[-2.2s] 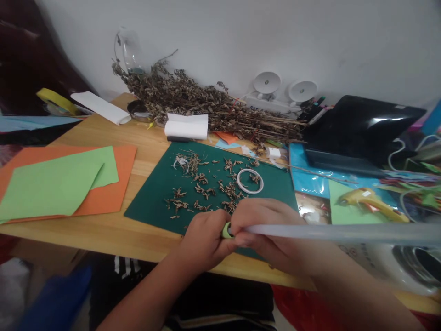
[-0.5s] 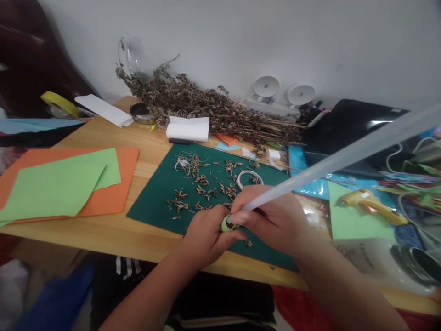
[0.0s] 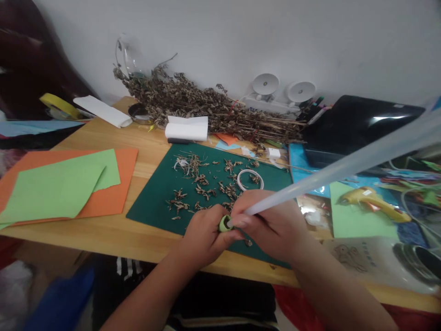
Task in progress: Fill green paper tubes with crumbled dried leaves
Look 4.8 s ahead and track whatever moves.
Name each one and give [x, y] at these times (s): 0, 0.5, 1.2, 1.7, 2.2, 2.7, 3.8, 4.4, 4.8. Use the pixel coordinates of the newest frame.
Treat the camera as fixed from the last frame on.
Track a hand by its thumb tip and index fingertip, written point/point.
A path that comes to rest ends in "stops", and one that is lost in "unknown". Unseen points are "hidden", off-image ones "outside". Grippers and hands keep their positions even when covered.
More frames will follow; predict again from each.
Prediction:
long translucent glue stick: [317, 180] [321, 188] [324, 206] [320, 189] [293, 171] [313, 176] [323, 201] [324, 210] [325, 220]
left hand: [241, 231]/[229, 227] [246, 234]/[231, 228] [239, 231]/[230, 225] [240, 230]/[229, 228] [241, 233]/[229, 226] [243, 236]/[230, 227] [242, 236]/[228, 236] [247, 242]/[233, 233] [245, 238]/[232, 233]
right hand: [230, 215]/[229, 226] [241, 217]/[236, 223] [236, 220]/[228, 229] [231, 218]/[231, 230] [231, 220]/[228, 227] [235, 224]/[236, 236] [242, 237]/[235, 240] [242, 231]/[236, 238] [244, 236]/[235, 239]

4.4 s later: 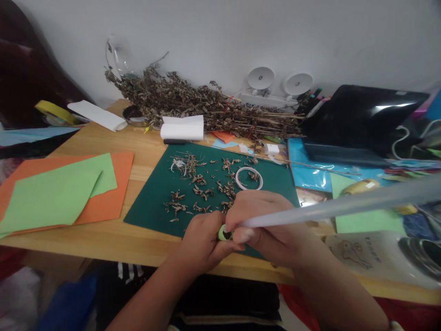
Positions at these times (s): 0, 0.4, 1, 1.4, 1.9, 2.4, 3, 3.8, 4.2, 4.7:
long translucent glue stick: [320, 211] [321, 222] [317, 260] [299, 282] [282, 288] [303, 275] [316, 258] [337, 208] [326, 220] [328, 214]
left hand: [244, 244]/[231, 234] [241, 240]/[230, 234] [239, 237]/[230, 233] [239, 234]/[229, 232] [238, 237]/[225, 237] [242, 245]/[227, 236] [241, 241]/[233, 234] [245, 242]/[230, 235] [240, 240]/[233, 230] [238, 240]/[231, 231]
right hand: [233, 237]/[231, 242] [235, 241]/[229, 244] [234, 250]/[231, 248] [237, 259]/[233, 249] [234, 257]/[232, 247] [259, 263]/[242, 244] [235, 247]/[232, 244] [275, 225]/[257, 228] [242, 230]/[233, 235] [239, 228]/[230, 233]

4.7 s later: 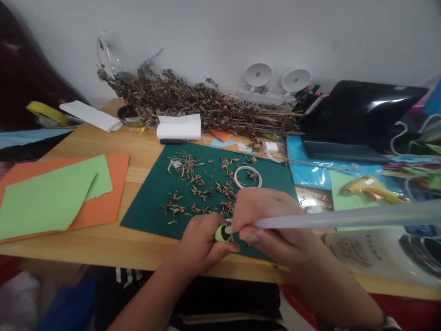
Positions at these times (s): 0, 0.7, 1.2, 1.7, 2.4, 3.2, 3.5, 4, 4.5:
green paper tube: [221, 234] [221, 228] [221, 228] [222, 260] [195, 264] [193, 272] [195, 273] stops
long translucent glue stick: [331, 219] [327, 189] [345, 182] [348, 271] [318, 318] outside outside outside outside
left hand: [236, 244]/[230, 233] [239, 238]/[228, 233] [240, 239]/[220, 240] [244, 285]/[217, 265] [210, 277]/[207, 277] [208, 286]/[205, 287] [211, 286]/[207, 290] [211, 283]/[208, 287] [213, 285]/[209, 286]
right hand: [236, 234]/[228, 239] [231, 229]/[230, 241] [245, 223]/[246, 221] [248, 271]/[252, 272] [257, 290]/[258, 290] [257, 310]/[259, 305] [256, 309]/[257, 304] [255, 306]/[254, 303] [254, 310]/[252, 308]

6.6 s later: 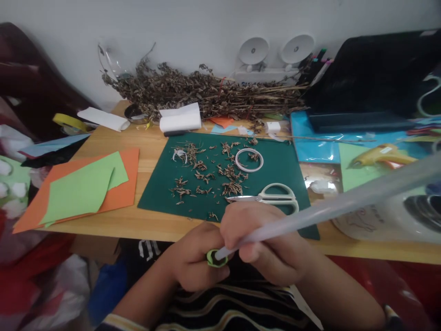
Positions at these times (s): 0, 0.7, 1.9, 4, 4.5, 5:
green paper tube: hidden [217, 257] [219, 252] hidden [219, 248] [205, 193]
long translucent glue stick: [310, 216] [305, 220] [320, 239] [319, 261] [312, 269] [255, 113]
right hand: [244, 261]/[230, 271] [232, 257]/[222, 261] [245, 260]/[230, 257] [250, 267]/[237, 261] [243, 262]/[233, 262] [257, 145]/[260, 153]

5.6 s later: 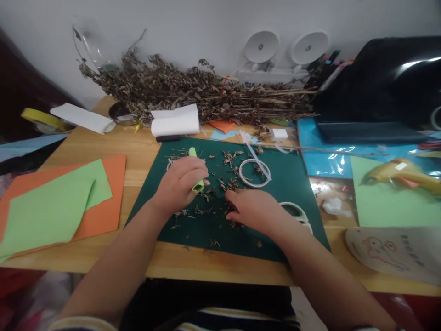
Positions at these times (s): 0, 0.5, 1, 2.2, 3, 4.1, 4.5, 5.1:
green paper tube: [196, 172] [201, 188] [215, 192] [218, 196] [217, 196] [217, 193] [215, 194] [216, 198]
pinch of crumbled dried leaves: [229, 190] [225, 189] [240, 194] [226, 188] [230, 191] [228, 189] [227, 189] [228, 194]
left hand: [208, 181]/[209, 179] [213, 192]/[211, 181] [223, 197]/[217, 191] [226, 202]/[216, 204] [223, 201]/[212, 200] [221, 196]/[213, 194] [223, 199]/[215, 194] [225, 204]/[213, 199]
right hand: [231, 214]/[232, 203] [230, 195]/[229, 196] [233, 185]/[236, 182] [233, 199]/[228, 197] [230, 196]/[227, 196] [226, 193]/[227, 195] [227, 200]/[223, 196] [227, 199]/[222, 193]

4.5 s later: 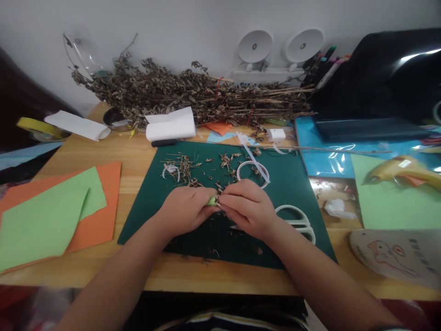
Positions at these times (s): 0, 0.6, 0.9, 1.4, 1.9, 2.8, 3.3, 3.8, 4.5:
green paper tube: [211, 200] [212, 205] [212, 205] [213, 207] [213, 208] [212, 209] [212, 207] [213, 210] [214, 210]
pinch of crumbled dried leaves: [218, 200] [220, 206] [220, 207] [222, 208] [222, 208] [222, 209] [221, 207] [221, 210] [222, 210]
left hand: [219, 207]/[212, 200] [221, 212]/[210, 206] [221, 212]/[211, 207] [222, 213]/[209, 207] [222, 216]/[209, 211] [222, 219]/[210, 213] [220, 215]/[209, 208] [221, 218]/[208, 212] [222, 218]/[211, 211]
right hand: [223, 208]/[218, 204] [223, 207]/[216, 201] [223, 208]/[219, 207] [224, 206]/[224, 208] [223, 208]/[224, 210] [227, 211]/[224, 207] [225, 212]/[224, 206] [227, 211]/[221, 209] [231, 227]/[227, 216]

